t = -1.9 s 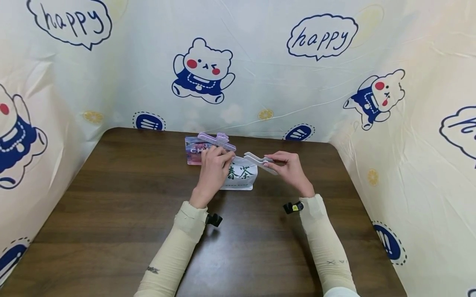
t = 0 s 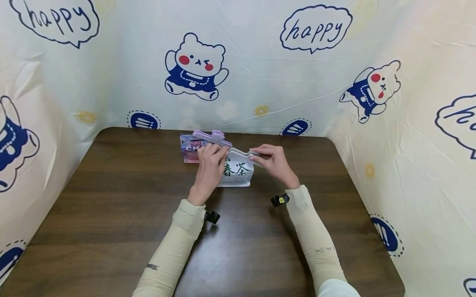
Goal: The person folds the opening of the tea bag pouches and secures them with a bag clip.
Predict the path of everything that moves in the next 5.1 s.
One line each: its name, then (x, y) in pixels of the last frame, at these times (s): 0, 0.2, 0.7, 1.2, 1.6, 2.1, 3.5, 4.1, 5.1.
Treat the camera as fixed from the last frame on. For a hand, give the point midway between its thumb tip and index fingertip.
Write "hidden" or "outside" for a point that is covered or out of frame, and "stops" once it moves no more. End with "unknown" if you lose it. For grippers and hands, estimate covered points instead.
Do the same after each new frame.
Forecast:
white bag clip: (246, 156) (246, 156) (243, 155) (243, 155) (241, 153) (239, 152) (236, 150) (232, 149) (230, 148)
left hand: (223, 151) (223, 151) (221, 149) (220, 148) (219, 148) (217, 147) (213, 145) stops
right hand: (243, 155) (242, 155) (239, 154) (240, 154) (238, 152) (237, 151) (235, 150) (231, 148) (228, 148)

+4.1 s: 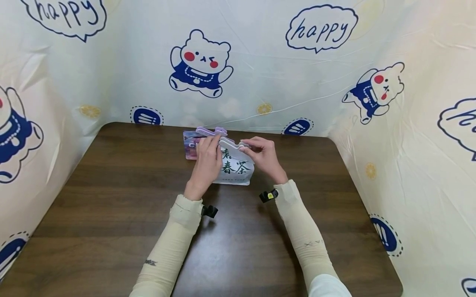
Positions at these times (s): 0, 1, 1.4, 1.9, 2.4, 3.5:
white tea pouch with green characters: (232, 165) (232, 166) (231, 166) (231, 166) (236, 166) (257, 155)
white bag clip: (236, 146) (234, 145) (234, 145) (235, 146) (241, 147) (264, 135)
left hand: (215, 141) (214, 140) (213, 140) (216, 142) (223, 143) (249, 131)
right hand: (235, 146) (232, 145) (233, 145) (231, 150) (238, 152) (261, 140)

